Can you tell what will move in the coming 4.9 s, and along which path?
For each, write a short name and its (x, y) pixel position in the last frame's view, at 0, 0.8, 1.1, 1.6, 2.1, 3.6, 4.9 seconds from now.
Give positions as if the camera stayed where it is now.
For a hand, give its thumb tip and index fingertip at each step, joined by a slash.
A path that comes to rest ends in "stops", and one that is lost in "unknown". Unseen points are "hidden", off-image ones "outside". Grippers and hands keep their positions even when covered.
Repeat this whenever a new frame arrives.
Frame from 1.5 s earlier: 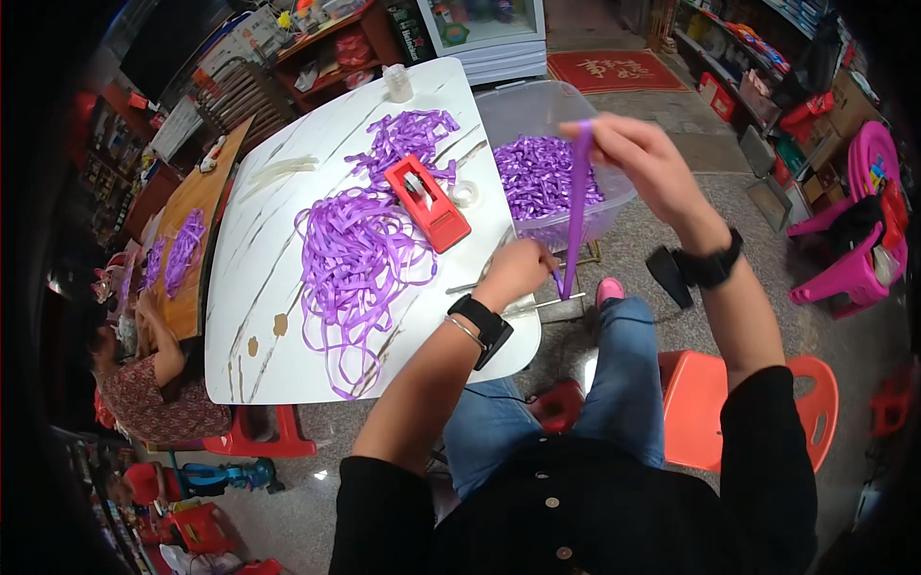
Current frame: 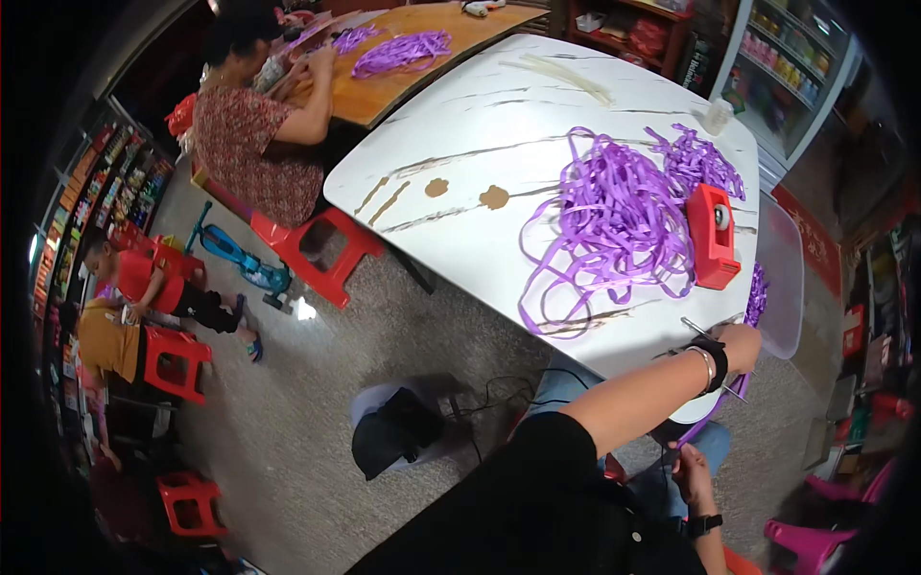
purple satin ribbon: (715, 413) (720, 422) (723, 420) (748, 364) (729, 362) (736, 378) (743, 392)
left hand: (743, 367)/(739, 358) (740, 361)/(736, 358) (739, 363)/(733, 358) (731, 351)/(726, 350) (734, 349)/(727, 348) (739, 375)/(728, 385) (720, 403)/(733, 403)
right hand: (686, 445)/(672, 447) (700, 478)/(682, 475) (707, 480)/(692, 476) (785, 335)/(770, 328) (744, 329)/(735, 333) (720, 398)/(713, 398) (715, 242)/(712, 250)

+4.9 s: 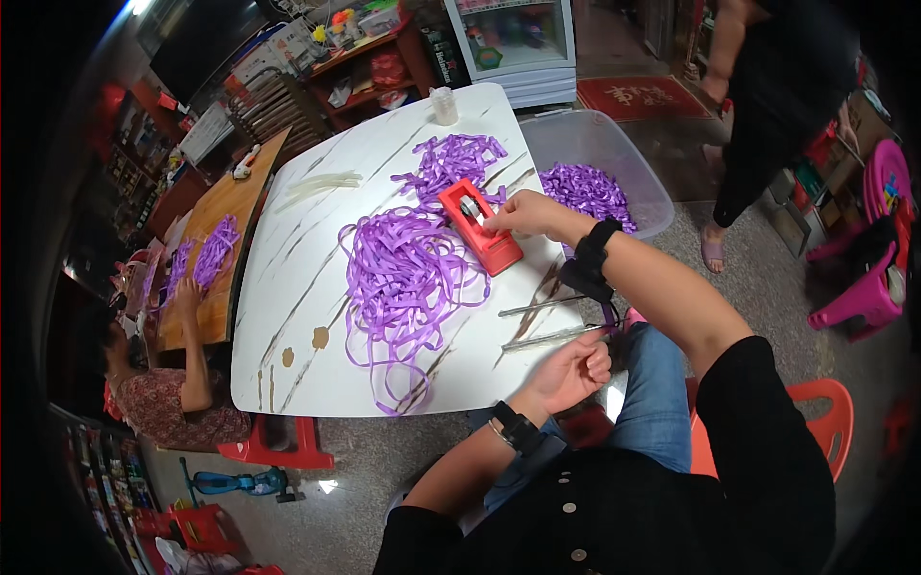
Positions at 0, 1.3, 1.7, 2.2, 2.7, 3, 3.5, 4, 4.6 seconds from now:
right hand: (489, 225)/(496, 231) (531, 256)/(538, 259) (604, 290)/(613, 296) (606, 312)/(612, 307) (607, 313)/(617, 286) (611, 298)/(624, 279) (588, 311)/(574, 308) (589, 309)/(583, 313) (613, 298)/(606, 308)

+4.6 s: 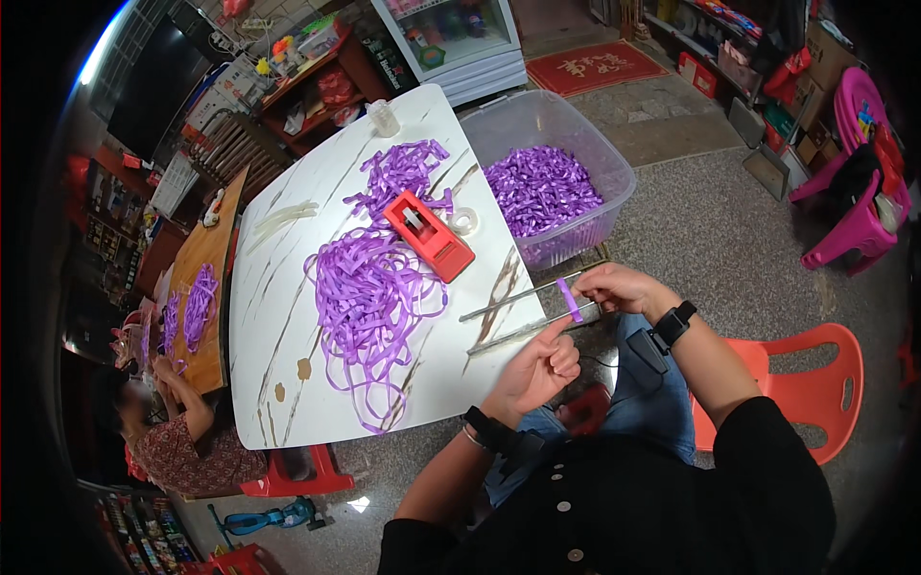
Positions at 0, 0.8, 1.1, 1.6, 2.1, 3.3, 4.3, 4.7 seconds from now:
purple satin ribbon: (570, 300) (569, 301) (569, 300) (571, 299) (569, 297) (575, 301) (535, 358) hidden
left hand: (557, 347)/(577, 314) (556, 348)/(578, 314) (557, 347)/(580, 316) (560, 342)/(581, 316) (557, 338)/(576, 313) (567, 317)/(567, 332) (524, 359)/(534, 344) (353, 270)/(358, 266)
right hand: (578, 282)/(573, 293) (565, 298)/(560, 303) (555, 297)/(545, 305) (585, 274)/(582, 291) (566, 286)/(577, 293) (577, 264)/(572, 273) (531, 347)/(502, 316) (502, 362)/(491, 361)

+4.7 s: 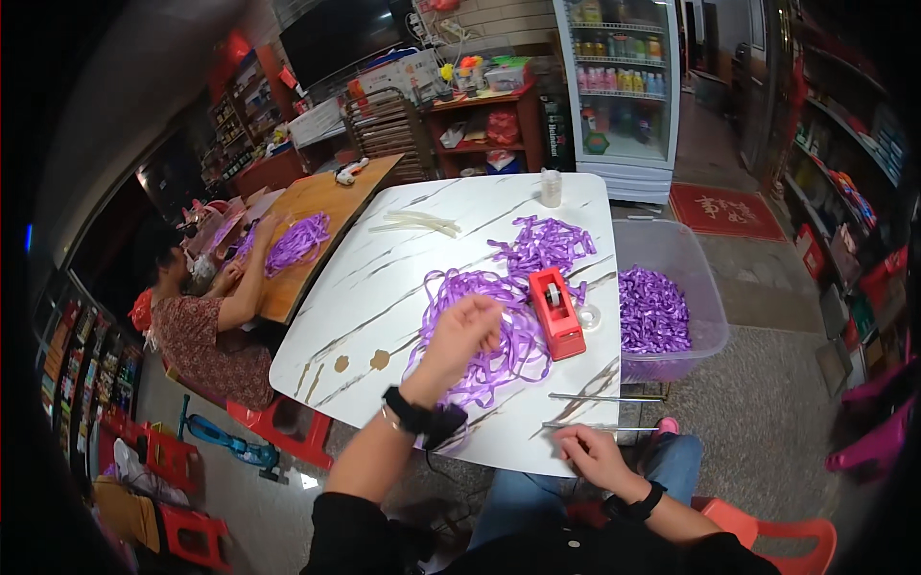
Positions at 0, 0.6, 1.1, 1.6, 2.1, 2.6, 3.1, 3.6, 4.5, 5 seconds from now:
purple satin ribbon: hidden hidden hidden (403, 255) (425, 282) (450, 310) (397, 238) (396, 232) (392, 221) (430, 255)
left hand: (497, 312)/(500, 311) (506, 294)/(506, 291) (486, 298)/(483, 296) (373, 225)/(374, 229) (517, 367)/(509, 358) (443, 291)/(449, 299) (365, 197)/(372, 205) (470, 380)/(476, 365) (336, 157)/(349, 158) (410, 208)/(416, 207)

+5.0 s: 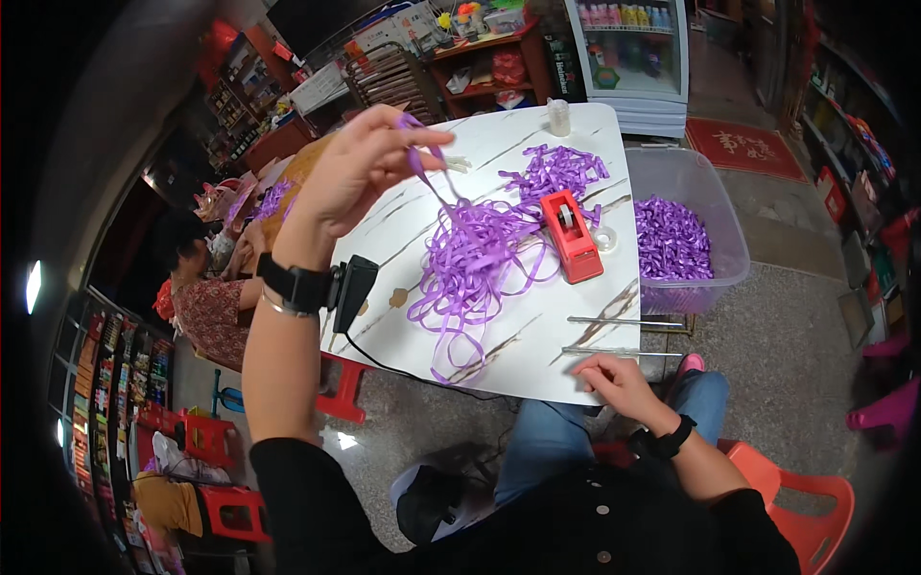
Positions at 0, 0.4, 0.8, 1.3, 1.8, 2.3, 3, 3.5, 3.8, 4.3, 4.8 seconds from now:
purple satin ribbon: (427, 170) (420, 219) (458, 293) (426, 193) (592, 332) (674, 376) (662, 375) (695, 395) (695, 397) (689, 387) (675, 381)
left hand: (402, 126)/(410, 127) (421, 204)/(439, 182) (396, 269)/(404, 241) (344, 195)/(355, 199) (518, 306)/(527, 282) (668, 387)/(674, 363) (658, 355)/(669, 384) (692, 380)/(700, 414) (694, 376)/(695, 408) (674, 374)/(671, 385) (659, 374)/(656, 384)
right hand: (586, 373)/(579, 372) (555, 319)/(550, 275) (525, 305)/(520, 310) (551, 163)/(524, 173) (669, 389)/(652, 376) (697, 385)/(688, 393) (706, 360)/(694, 354) (719, 361)/(709, 353) (727, 363)/(720, 355) (707, 385)/(701, 364) (690, 385)/(688, 375)

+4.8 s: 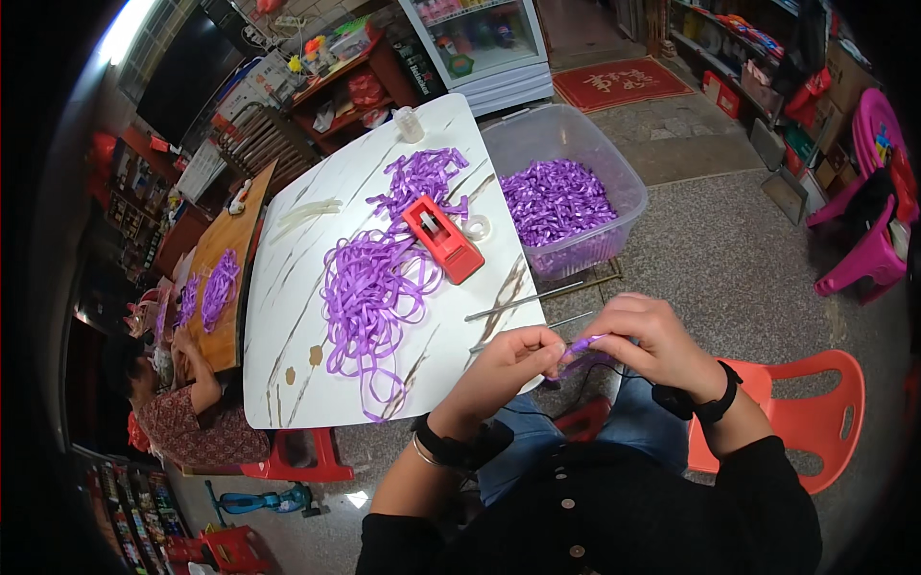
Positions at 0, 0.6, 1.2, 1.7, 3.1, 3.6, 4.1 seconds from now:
purple satin ribbon: (578, 349) (594, 346) (601, 289) (593, 327) (593, 323) (591, 351) (598, 388)
left hand: (558, 349)/(562, 357) (577, 362)/(587, 374) (600, 305)/(601, 304) (579, 262)/(599, 285) (497, 352)/(494, 386) (508, 345)/(503, 377) (508, 351)/(505, 386)
right hand: (595, 348)/(590, 339) (611, 329)/(596, 320) (596, 325)/(585, 310) (610, 389)/(602, 385) (627, 357)/(654, 283) (598, 373)/(635, 280) (575, 359)/(563, 338)

